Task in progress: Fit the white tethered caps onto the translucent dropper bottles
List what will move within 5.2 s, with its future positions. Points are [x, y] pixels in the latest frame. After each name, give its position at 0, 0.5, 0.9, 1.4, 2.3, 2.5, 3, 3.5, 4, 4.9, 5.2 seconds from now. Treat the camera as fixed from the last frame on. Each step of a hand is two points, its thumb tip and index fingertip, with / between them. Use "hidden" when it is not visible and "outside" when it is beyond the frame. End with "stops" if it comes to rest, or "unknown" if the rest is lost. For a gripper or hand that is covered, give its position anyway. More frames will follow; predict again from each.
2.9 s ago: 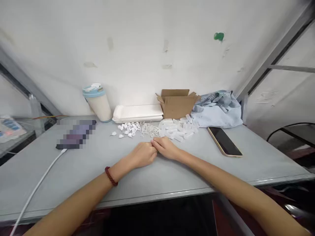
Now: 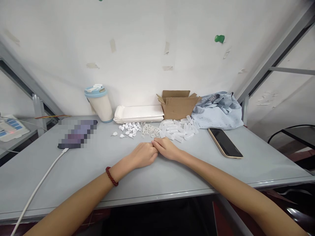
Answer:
translucent dropper bottle: hidden hidden hidden hidden hidden hidden [168, 130] [156, 136] [156, 137] [159, 141] [157, 140]
white tethered cap: hidden hidden hidden hidden hidden hidden [140, 127] [150, 133] [153, 135] [159, 135] [157, 134]
left hand: [154, 152]/[154, 156] [154, 152]/[154, 156] [153, 157]/[152, 162] [156, 164]/[155, 168] [139, 135]/[142, 138] [140, 137]/[145, 137] [142, 127]/[142, 129] [152, 134]/[152, 135] [152, 140]/[156, 133] [161, 148]/[163, 134] [155, 143]/[157, 134]
right hand: [152, 141]/[158, 148] [153, 142]/[159, 149] [155, 147]/[161, 154] [157, 153]/[163, 160] [161, 139]/[163, 143] [161, 138]/[160, 133] [168, 131]/[165, 129] [159, 139]/[160, 137] [159, 141]/[158, 139] [159, 140]/[156, 135] [157, 141]/[153, 138]

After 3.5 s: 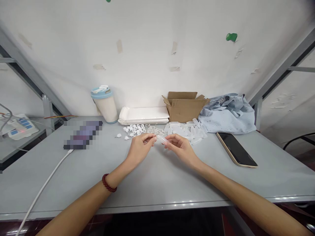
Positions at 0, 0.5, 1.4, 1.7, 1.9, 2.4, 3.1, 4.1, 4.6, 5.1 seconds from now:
translucent dropper bottle: [162, 140] [162, 141] [165, 146] [162, 144] [142, 148] [133, 153] [129, 152] stops
white tethered cap: [156, 136] [159, 139] [165, 139] [162, 138] [143, 142] [134, 147] [131, 147] stops
left hand: [157, 138]/[157, 138] [158, 144]/[161, 137] [166, 153]/[169, 139] [160, 148]/[162, 138] [142, 154]/[144, 142] [132, 159]/[135, 149] [127, 158]/[133, 149] [146, 138]/[147, 137] [162, 150]/[162, 143] [154, 142]/[158, 140]
right hand: [165, 143]/[165, 141] [164, 146]/[164, 143] [165, 144]/[161, 139] [163, 146]/[158, 141] [164, 144]/[161, 140] [164, 146]/[162, 142] [164, 147]/[162, 143] [172, 139]/[169, 136] [177, 143]/[177, 138] [173, 146]/[169, 141]

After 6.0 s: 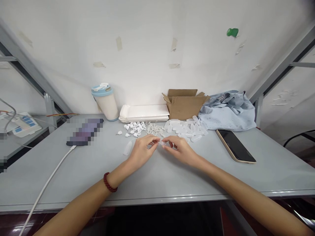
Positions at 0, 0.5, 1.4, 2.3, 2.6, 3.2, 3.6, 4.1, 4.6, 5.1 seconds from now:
translucent dropper bottle: [163, 143] [163, 143] [165, 147] [162, 147] [162, 148] [162, 146] [152, 146] [134, 147] stops
white tethered cap: [159, 141] [163, 140] [164, 141] [161, 142] [162, 142] [163, 140] [153, 140] [135, 141] stops
left hand: [157, 142]/[161, 141] [158, 143]/[164, 144] [157, 147]/[166, 147] [161, 144]/[163, 142] [160, 145]/[163, 143] [163, 153]/[166, 142] [155, 152]/[156, 142] [135, 154]/[136, 143] [134, 155]/[136, 145] [154, 144]/[158, 139]
right hand: [163, 147]/[161, 144] [162, 147]/[161, 140] [164, 144]/[165, 141] [161, 149]/[162, 146] [161, 149]/[160, 145] [162, 146]/[163, 143] [162, 144]/[162, 146] [165, 142]/[164, 144] [165, 141]/[164, 144] [168, 142]/[162, 138]

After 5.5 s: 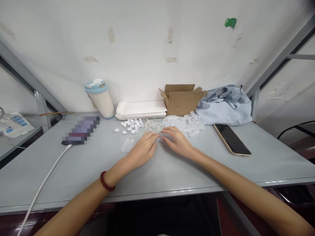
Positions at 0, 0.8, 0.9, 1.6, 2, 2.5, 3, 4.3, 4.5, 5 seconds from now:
translucent dropper bottle: hidden hidden hidden [177, 132] [178, 132] [170, 137] [160, 144] [162, 144] [162, 144] [159, 146]
white tethered cap: [160, 135] [155, 135] [156, 136] [152, 133] [154, 135] [155, 136] [158, 138] [161, 138] [162, 138] [160, 140]
left hand: [156, 143]/[162, 137] [156, 136]/[155, 137] [156, 137]/[155, 138] [151, 136]/[153, 136] [153, 136]/[155, 137] [154, 139]/[157, 139] [155, 140]/[159, 139] [156, 144]/[162, 141] [163, 151]/[165, 139] [158, 150]/[163, 140]
right hand: [164, 137]/[159, 133] [162, 148]/[154, 136] [163, 148]/[154, 136] [176, 134]/[176, 133] [179, 135]/[179, 132] [170, 140]/[170, 137] [161, 147]/[159, 140] [161, 143]/[161, 139] [161, 144]/[160, 140] [159, 144]/[158, 142]

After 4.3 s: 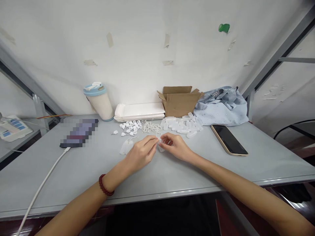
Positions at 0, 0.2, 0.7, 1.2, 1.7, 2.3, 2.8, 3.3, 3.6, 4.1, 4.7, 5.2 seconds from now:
translucent dropper bottle: [160, 145] [161, 146] [157, 148] [140, 147] [137, 148] [135, 146] [135, 146] hidden hidden hidden hidden hidden
white tethered cap: [159, 140] [161, 139] [158, 142] [142, 141] [138, 142] [136, 141] [136, 141] hidden hidden hidden hidden hidden
white tethered cap: hidden hidden hidden hidden hidden hidden hidden hidden [154, 133] [156, 139] [156, 143] [153, 141]
left hand: [155, 145]/[161, 142] [161, 152]/[164, 140] [157, 151]/[162, 141] [139, 152]/[145, 142] [136, 153]/[141, 143] [134, 152]/[139, 141] [141, 153]/[142, 142] [151, 142]/[153, 138] [151, 141]/[154, 134] [154, 144]/[157, 141] [156, 144]/[157, 148] [154, 141]/[154, 144]
right hand: [159, 144]/[160, 141] [159, 145]/[159, 141] [158, 145]/[157, 143] [159, 144]/[159, 142] [159, 145]/[159, 143] [160, 144]/[159, 143] [163, 140]/[161, 138] [162, 142]/[159, 139] [162, 139]/[157, 135] [164, 141]/[159, 137] [164, 140]/[159, 136] [188, 135]/[191, 138]

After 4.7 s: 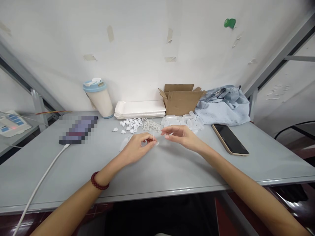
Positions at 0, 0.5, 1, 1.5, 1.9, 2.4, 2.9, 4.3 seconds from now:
translucent dropper bottle: [192, 134] [191, 134] [186, 125] [158, 139] [158, 139] [158, 139] [159, 137] [142, 142]
white tethered cap: [156, 141] [154, 139] [153, 135] [154, 135] [154, 135] [153, 135] [158, 132] [143, 136]
left hand: [156, 142]/[157, 146] [154, 139]/[155, 142] [154, 136]/[153, 138] [155, 136]/[154, 138] [155, 137]/[153, 135] [157, 139]/[159, 139] [155, 141]/[158, 131] [149, 150]/[147, 136]
right hand: [165, 138]/[160, 134] [189, 133]/[192, 137] [185, 126]/[183, 124] [163, 146]/[163, 146] [163, 146]/[162, 144] [161, 147]/[156, 136] [160, 143]/[158, 134] [158, 147]/[155, 143]

